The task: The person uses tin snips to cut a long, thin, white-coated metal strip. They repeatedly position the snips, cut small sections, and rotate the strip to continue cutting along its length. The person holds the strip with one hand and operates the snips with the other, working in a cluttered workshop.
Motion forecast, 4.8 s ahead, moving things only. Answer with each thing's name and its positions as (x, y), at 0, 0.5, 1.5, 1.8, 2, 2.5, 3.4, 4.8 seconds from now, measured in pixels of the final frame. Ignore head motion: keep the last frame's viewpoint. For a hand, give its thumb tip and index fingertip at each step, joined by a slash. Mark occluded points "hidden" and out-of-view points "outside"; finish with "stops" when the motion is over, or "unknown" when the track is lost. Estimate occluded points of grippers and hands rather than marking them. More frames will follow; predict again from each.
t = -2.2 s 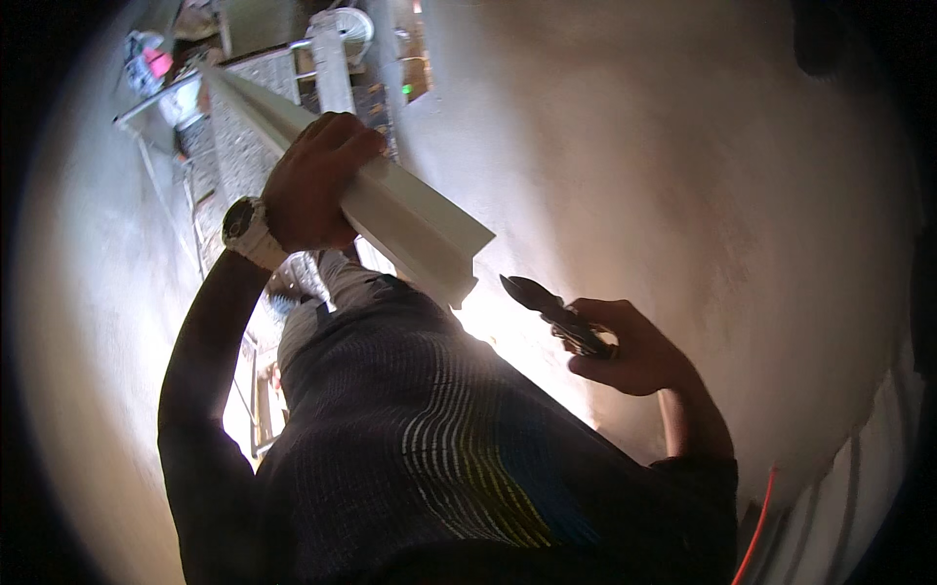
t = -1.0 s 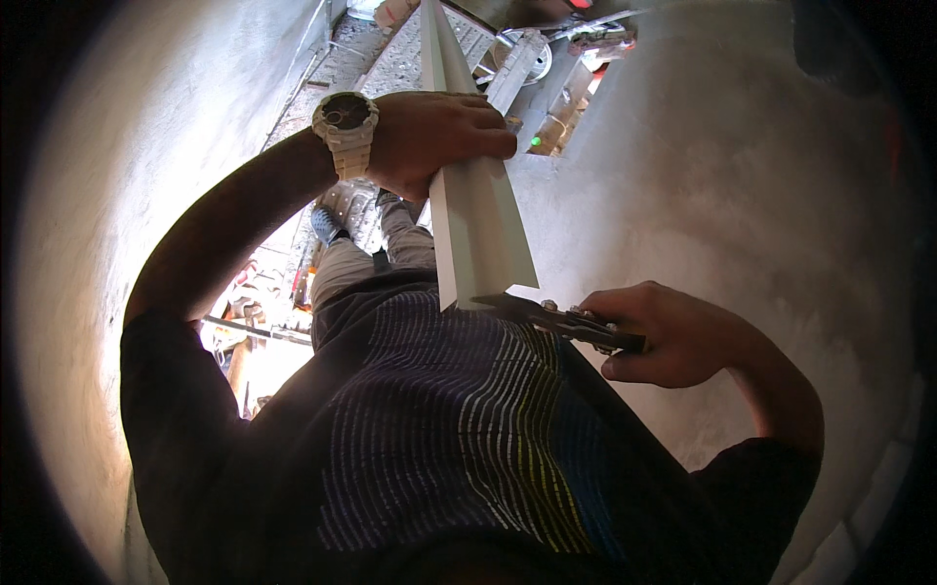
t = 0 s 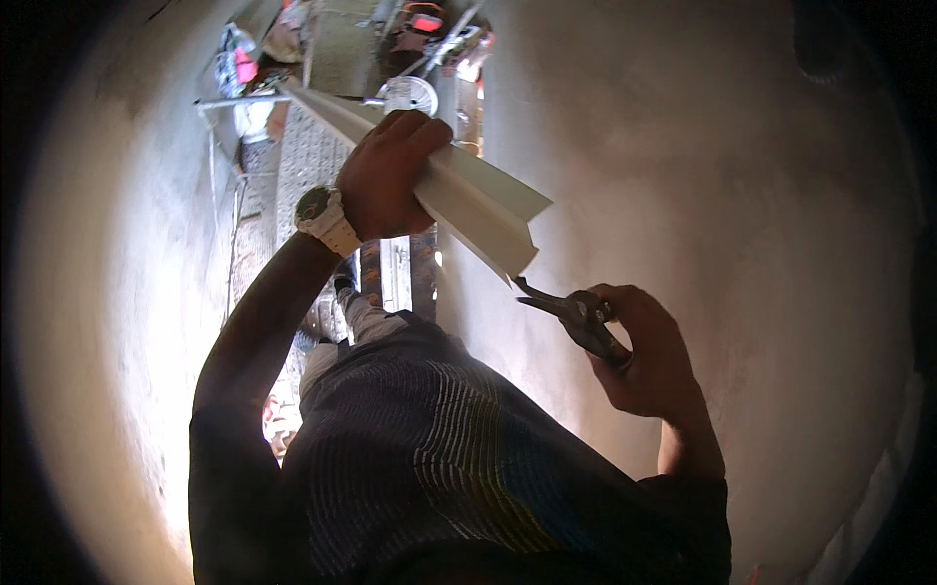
long white metal strip: (439, 175) (475, 196) (477, 178) (487, 190) (488, 202) (472, 198) (470, 204) (474, 139)
yellow-handled tin snips: (583, 317) (615, 338) (633, 327) (639, 336) (645, 337) (631, 338) (647, 314) (717, 210)
left hand: (439, 192)/(448, 143) (457, 205)/(475, 155) (460, 196)/(480, 140) (467, 208)/(491, 152) (469, 217)/(494, 164) (453, 216)/(479, 159) (446, 227)/(478, 168) (457, 157)/(475, 107)
right hand: (599, 351)/(592, 300) (632, 375)/(641, 318) (651, 367)/(656, 325) (657, 379)/(666, 363) (669, 381)/(679, 366) (639, 388)/(640, 362) (684, 345)/(677, 290) (789, 209)/(766, 150)

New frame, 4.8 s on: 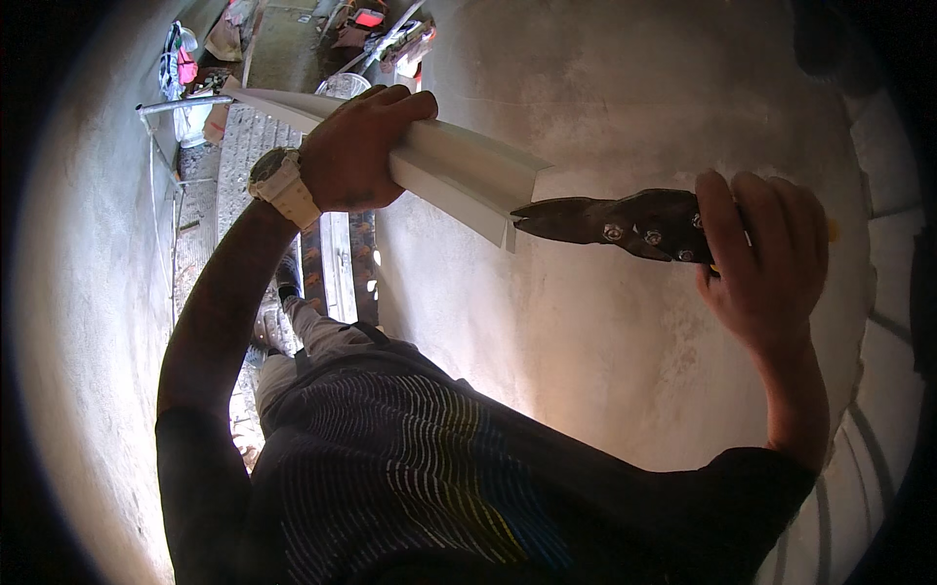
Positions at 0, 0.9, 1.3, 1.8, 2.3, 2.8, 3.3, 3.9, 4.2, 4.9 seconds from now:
long white metal strip: (422, 155) (425, 195) (426, 193) (425, 195) (419, 202) (417, 185) (412, 166) (413, 200) (401, 180) (400, 95)
yellow-handled tin snips: (656, 225) (620, 221) (634, 220) (623, 225) (592, 199) (624, 222) (635, 214) (564, 170) (592, 171) (701, 152)
left hand: (404, 173)/(425, 124) (405, 214)/(431, 165) (406, 210)/(431, 162) (398, 216)/(428, 162) (396, 219)/(425, 167) (397, 198)/(421, 150) (392, 184)/(420, 134) (393, 209)/(415, 164) (382, 197)/(406, 149) (400, 112)/(423, 82)
right hand: (725, 220)/(706, 176) (657, 194)/(650, 154) (674, 197)/(667, 158) (664, 198)/(660, 165) (637, 157)/(613, 115) (668, 199)/(664, 160) (662, 192)/(683, 171) (600, 123)/(576, 96) (635, 133)/(599, 97) (670, 215)/(669, 159)

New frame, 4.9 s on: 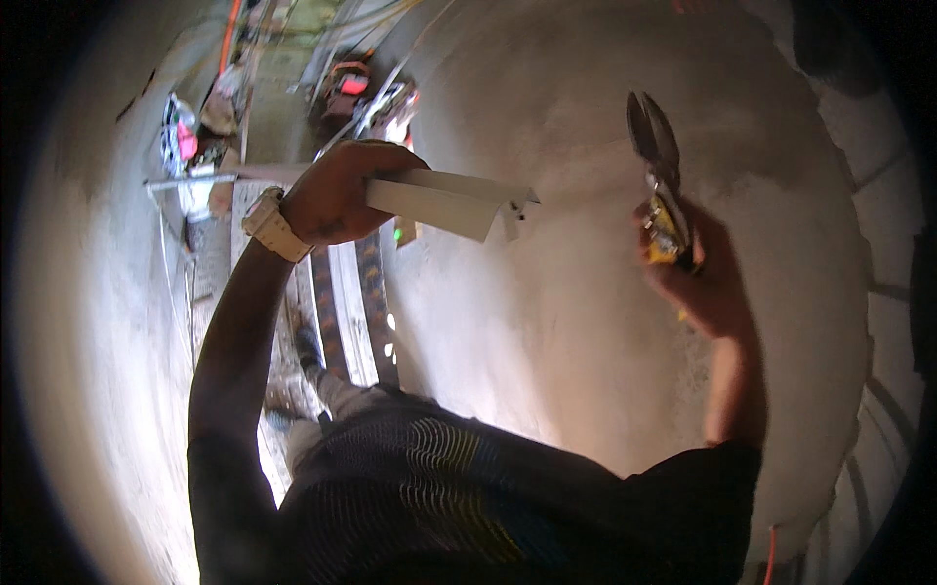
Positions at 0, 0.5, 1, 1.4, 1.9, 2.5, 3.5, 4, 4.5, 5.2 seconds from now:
long white metal strip: (403, 195) (578, 160) (492, 207) (392, 336) (353, 355) (360, 358) (363, 362) (359, 373) (368, 381) (375, 376)
yellow-handled tin snips: (663, 205) (667, 318) (591, 378) (537, 422) (495, 399) (491, 395) (496, 407) (490, 400) stops
left hand: (405, 209)/(420, 180) (577, 194)/(538, 182) (481, 212)/(501, 182) (384, 345)/(412, 304) (346, 366)/(371, 323) (350, 374)/(375, 331) (347, 378)/(376, 335) (344, 387)/(370, 342) (355, 394)/(377, 350) (362, 390)/(385, 344)
right hand: (643, 267)/(636, 217) (634, 365)/(635, 321) (578, 429)/(565, 387) (574, 443)/(544, 431) (547, 395)/(519, 396) (541, 390)/(522, 387) (541, 407)/(529, 396) (536, 379)/(519, 376) (532, 380)/(515, 377) (530, 383)/(512, 379)

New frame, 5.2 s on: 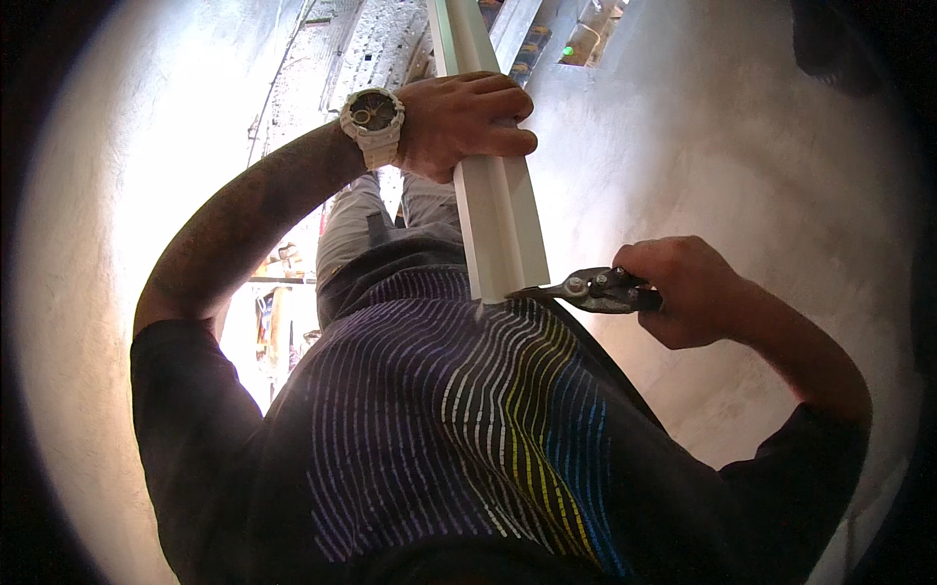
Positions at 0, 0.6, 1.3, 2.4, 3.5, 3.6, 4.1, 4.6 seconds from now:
long white metal strip: (490, 173) (497, 173) (498, 169) (508, 167) (802, 232) (827, 284) (817, 306) (813, 292)
yellow-handled tin snips: (600, 290) (596, 288) (593, 289) (597, 291) (700, 364) (719, 391) (744, 410) (742, 388)
left hand: (460, 177)/(531, 148) (467, 178)/(536, 148) (465, 175)/(541, 142) (476, 174)/(547, 144) (769, 229)/(846, 212) (794, 278)/(865, 267) (797, 293)/(849, 292) (801, 289)/(842, 283)
right hand: (646, 304)/(636, 287) (643, 301)/(633, 282) (639, 309)/(632, 291) (639, 310)/(632, 296) (651, 358)/(696, 331) (673, 382)/(722, 362) (705, 393)/(749, 388) (702, 375)/(741, 367)

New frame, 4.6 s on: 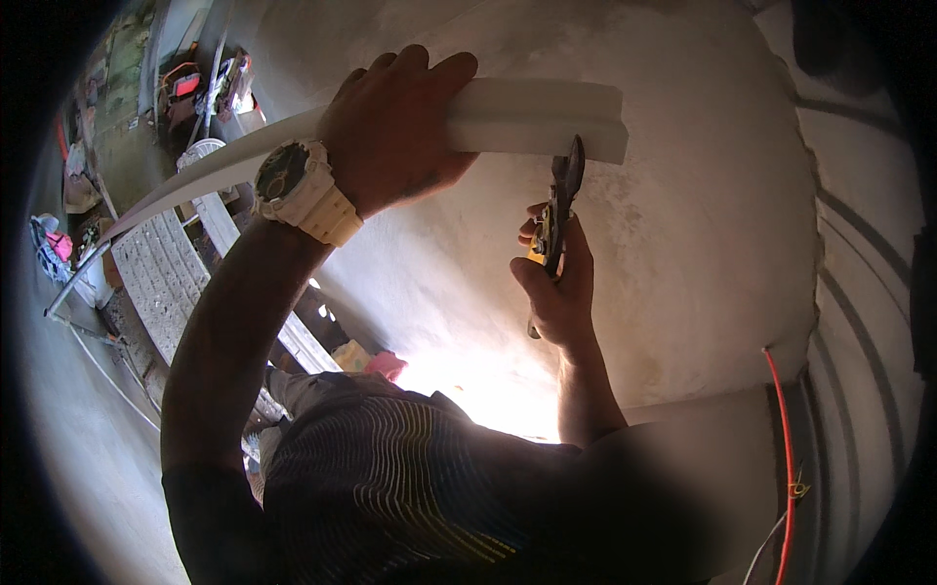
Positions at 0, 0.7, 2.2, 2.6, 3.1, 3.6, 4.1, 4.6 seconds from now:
long white metal strip: (461, 117) (456, 119) (454, 129) (452, 130) (454, 131) (454, 139) (434, 145) (406, 166)
yellow-handled tin snips: (555, 222) (546, 228) (544, 228) (540, 227) (541, 226) (538, 230) (518, 241) (502, 253)
left hand: (457, 130)/(458, 78) (447, 131)/(450, 79) (439, 140)/(448, 91) (435, 142)/(445, 91) (436, 145)/(448, 92) (443, 152)/(442, 105) (422, 153)/(426, 105) (406, 185)/(403, 135)
right hand: (516, 266)/(531, 217) (512, 268)/(526, 213) (514, 267)/(521, 215) (511, 265)/(520, 217) (513, 260)/(520, 230) (509, 256)/(520, 244) (491, 271)/(500, 248) (476, 285)/(485, 257)

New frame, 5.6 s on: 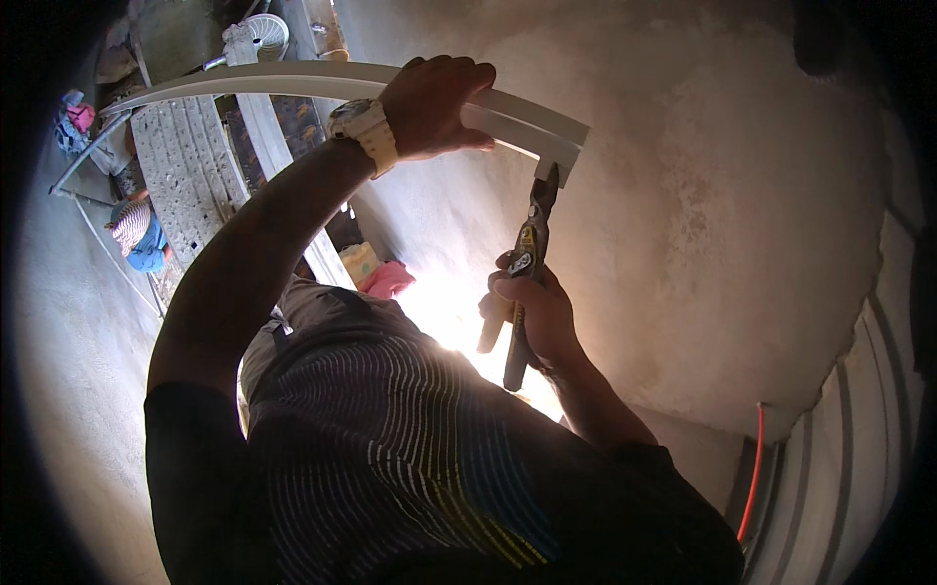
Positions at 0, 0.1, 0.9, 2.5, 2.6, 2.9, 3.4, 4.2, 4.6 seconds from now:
long white metal strip: (476, 110) (475, 110) (236, 119) (308, 149) (309, 159) (308, 210) (314, 232) (322, 241) (320, 243)
yellow-handled tin snips: (529, 249) (529, 249) (437, 125) (459, 282) (461, 298) (472, 329) (463, 349) (467, 335) (462, 331)
left hand: (488, 139)/(476, 92) (489, 139)/(476, 92) (324, 181)/(333, 172) (273, 137)/(312, 108) (270, 152)/(309, 126) (273, 198)/(312, 174) (278, 212)/(324, 189) (274, 220)/(327, 201) (273, 224)/(325, 203)
right hand: (502, 286)/(498, 264) (502, 285)/(498, 265) (426, 152)/(427, 148) (424, 320)/(427, 306) (441, 341)/(446, 325) (485, 379)/(480, 360) (479, 390)/(461, 366) (490, 371)/(478, 352) (491, 365)/(477, 347)

